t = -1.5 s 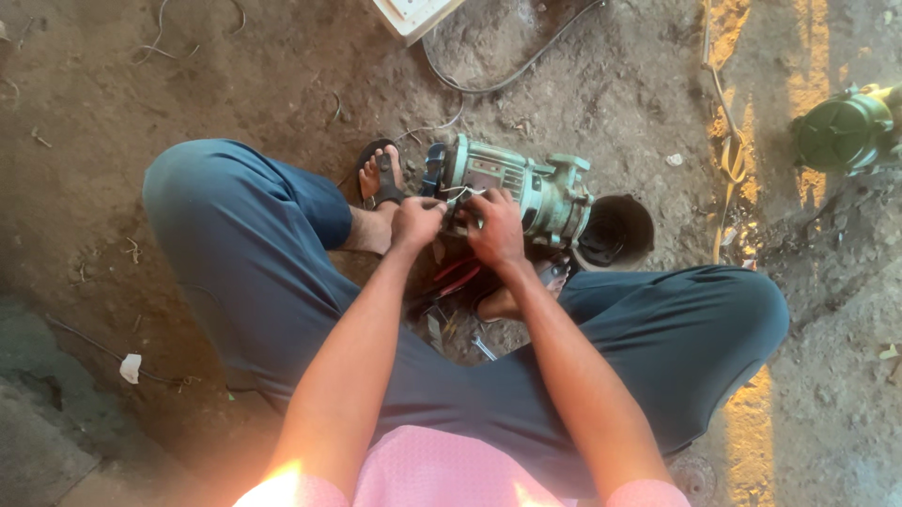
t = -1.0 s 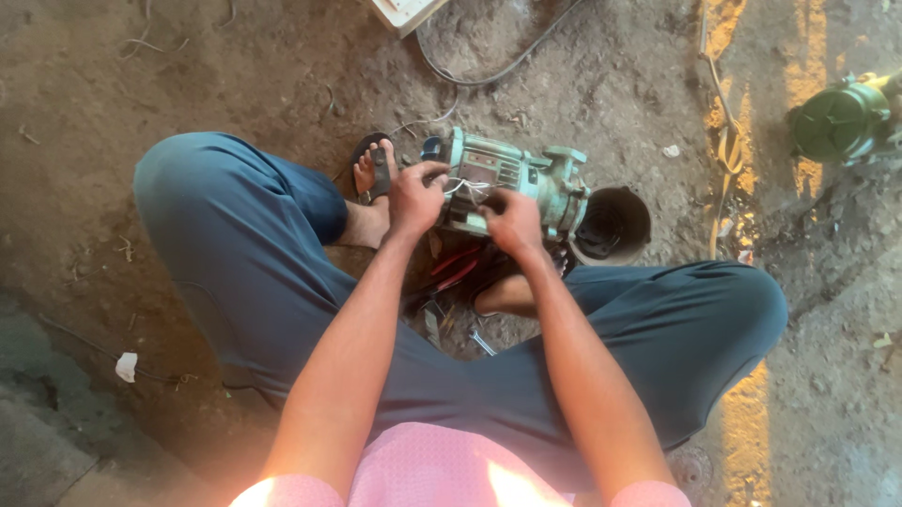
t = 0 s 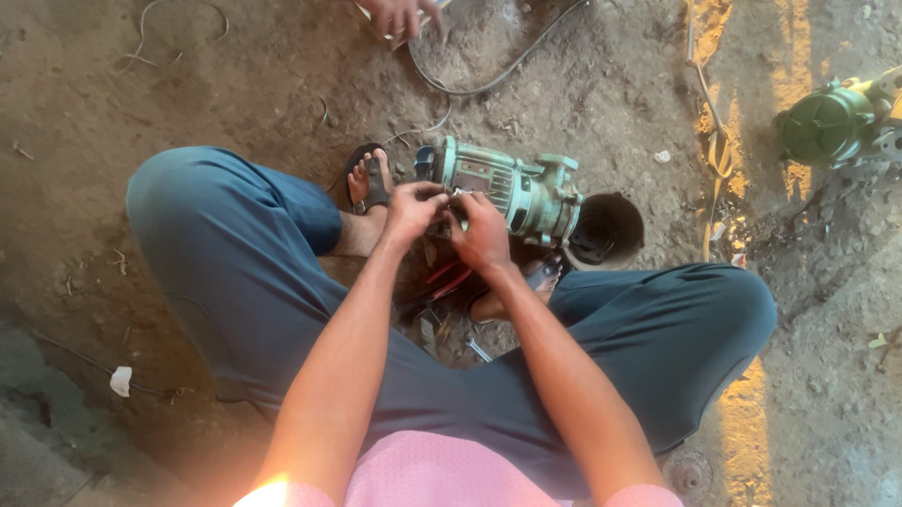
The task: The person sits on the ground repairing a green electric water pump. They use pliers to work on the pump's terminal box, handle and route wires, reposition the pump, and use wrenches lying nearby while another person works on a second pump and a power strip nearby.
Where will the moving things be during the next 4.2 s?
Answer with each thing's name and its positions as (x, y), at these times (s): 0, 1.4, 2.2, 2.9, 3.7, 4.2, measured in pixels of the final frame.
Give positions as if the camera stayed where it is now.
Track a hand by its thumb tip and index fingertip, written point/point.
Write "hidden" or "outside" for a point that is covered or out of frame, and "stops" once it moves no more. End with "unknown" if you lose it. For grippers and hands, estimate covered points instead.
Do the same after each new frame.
bunch of white pump lead wires: (454, 197) (461, 196) (467, 201) (469, 199) stops
left hand: (452, 190)/(455, 183) (450, 192)/(455, 183) (457, 206)/(464, 198) stops
right hand: (449, 215)/(454, 201) (463, 198)/(466, 191) (474, 197)/(476, 193) (479, 192)/(482, 191) (485, 184)/(487, 182) (486, 187)/(486, 185)

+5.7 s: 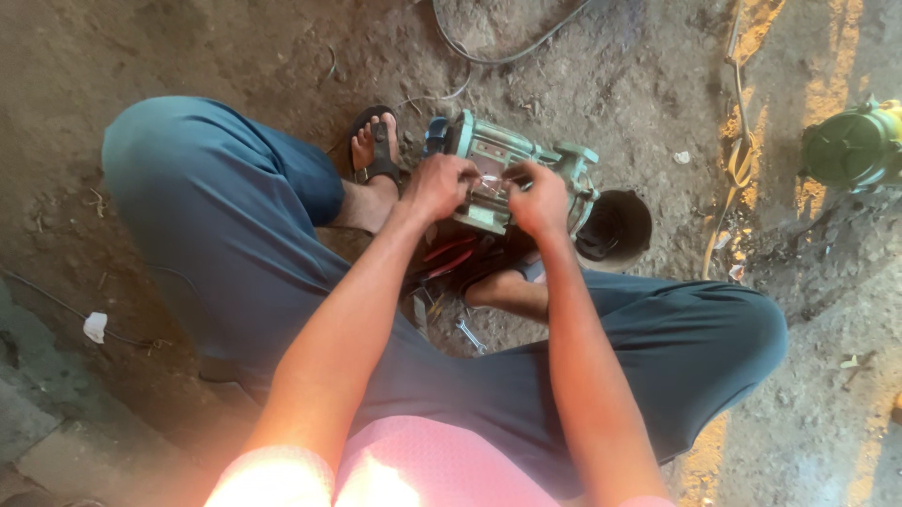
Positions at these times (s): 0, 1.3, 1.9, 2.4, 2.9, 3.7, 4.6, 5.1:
left hand: (474, 179)/(477, 173) (478, 179)/(479, 171) (475, 177)/(482, 173) (479, 177)/(481, 170) (468, 197)/(467, 182) (487, 199)/(483, 191) (480, 199)/(481, 191) (480, 202)/(481, 196)
right hand: (506, 185)/(503, 175) (493, 181)/(494, 169) (501, 185)/(501, 175) (491, 178)/(496, 176) (487, 170)/(488, 171) (498, 192)/(493, 182) (487, 194)/(486, 185) (487, 194)/(491, 192)

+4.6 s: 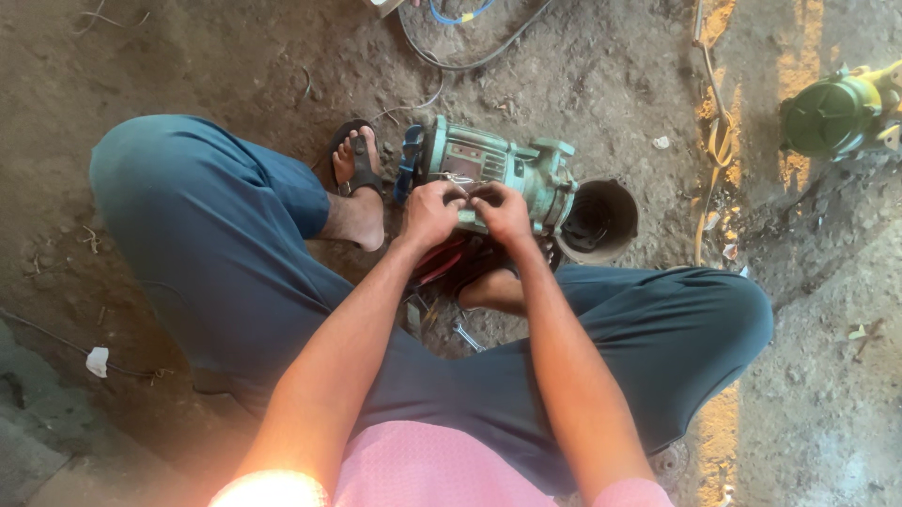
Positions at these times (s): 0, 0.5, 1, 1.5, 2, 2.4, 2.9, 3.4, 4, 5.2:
left hand: (462, 201)/(463, 193) (463, 205)/(463, 199) (459, 212)/(462, 207) (455, 211)/(461, 206) (450, 229)/(463, 213) (442, 209)/(446, 201) (429, 209)/(430, 198) (445, 188)/(433, 182) (438, 162)/(433, 156) (444, 202)/(446, 191)
right hand: (469, 196)/(467, 187) (469, 196)/(473, 194) (475, 204)/(476, 206) (469, 212)/(476, 210) (462, 213)/(463, 221) (473, 184)/(477, 186) (462, 187)/(473, 186) (473, 185)/(476, 187) (464, 181)/(463, 184) (455, 196)/(463, 193)

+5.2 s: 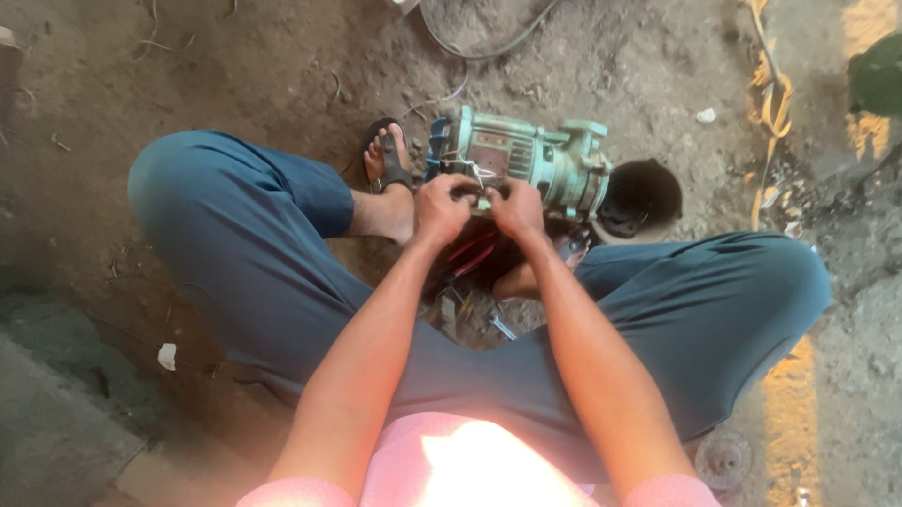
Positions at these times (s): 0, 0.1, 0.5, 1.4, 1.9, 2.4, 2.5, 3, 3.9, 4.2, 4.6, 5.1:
right hand: (484, 185)/(493, 182) (487, 182)/(495, 181) (496, 186)/(499, 178) (508, 187)/(507, 178) (511, 185)/(511, 178) (512, 187)/(513, 180) (512, 187)/(513, 179) (524, 181)/(525, 175) (520, 184)/(518, 179) stops

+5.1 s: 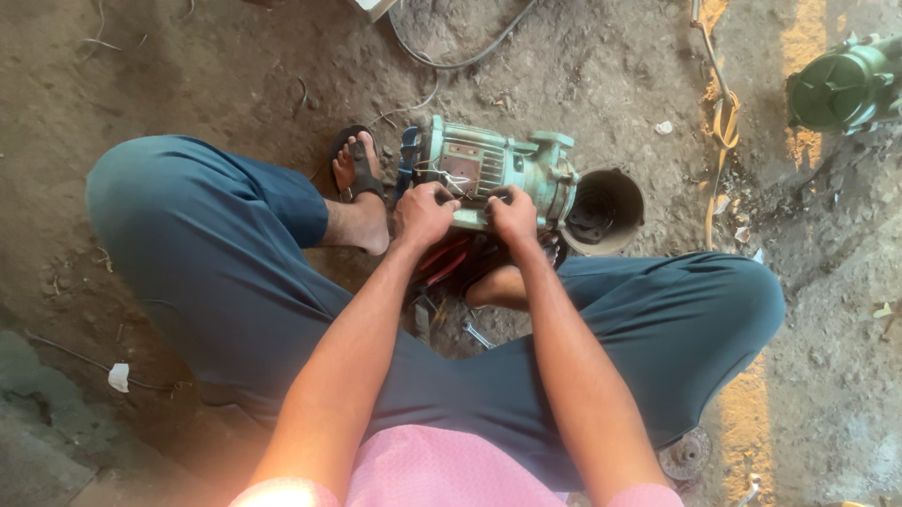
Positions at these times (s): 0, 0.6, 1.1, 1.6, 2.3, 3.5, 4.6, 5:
left hand: (458, 203)/(451, 200) (456, 195)/(448, 184) (456, 182)/(451, 176) (455, 184)/(461, 175) (459, 183)/(457, 179) (450, 187)/(446, 184) (424, 176)/(424, 176) (420, 166)/(424, 167)
right hand: (489, 195)/(487, 191) (489, 182)/(501, 178) (493, 178)/(492, 173) (495, 180)/(493, 175) (495, 183)/(492, 178) (489, 190)/(486, 183) stops

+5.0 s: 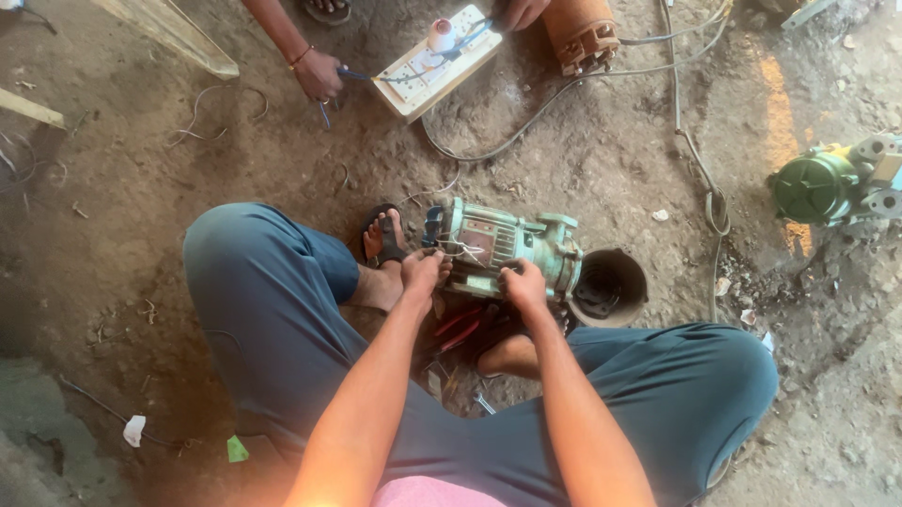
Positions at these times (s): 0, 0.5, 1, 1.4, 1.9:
left hand: (443, 244)/(446, 245) (444, 259)/(447, 257) (453, 270)/(450, 269) (457, 272)/(455, 268) (456, 262)/(450, 262)
right hand: (502, 268)/(500, 264) (497, 264)/(495, 260) (493, 259)/(489, 255) (490, 262)/(483, 256) (496, 263)/(493, 257)

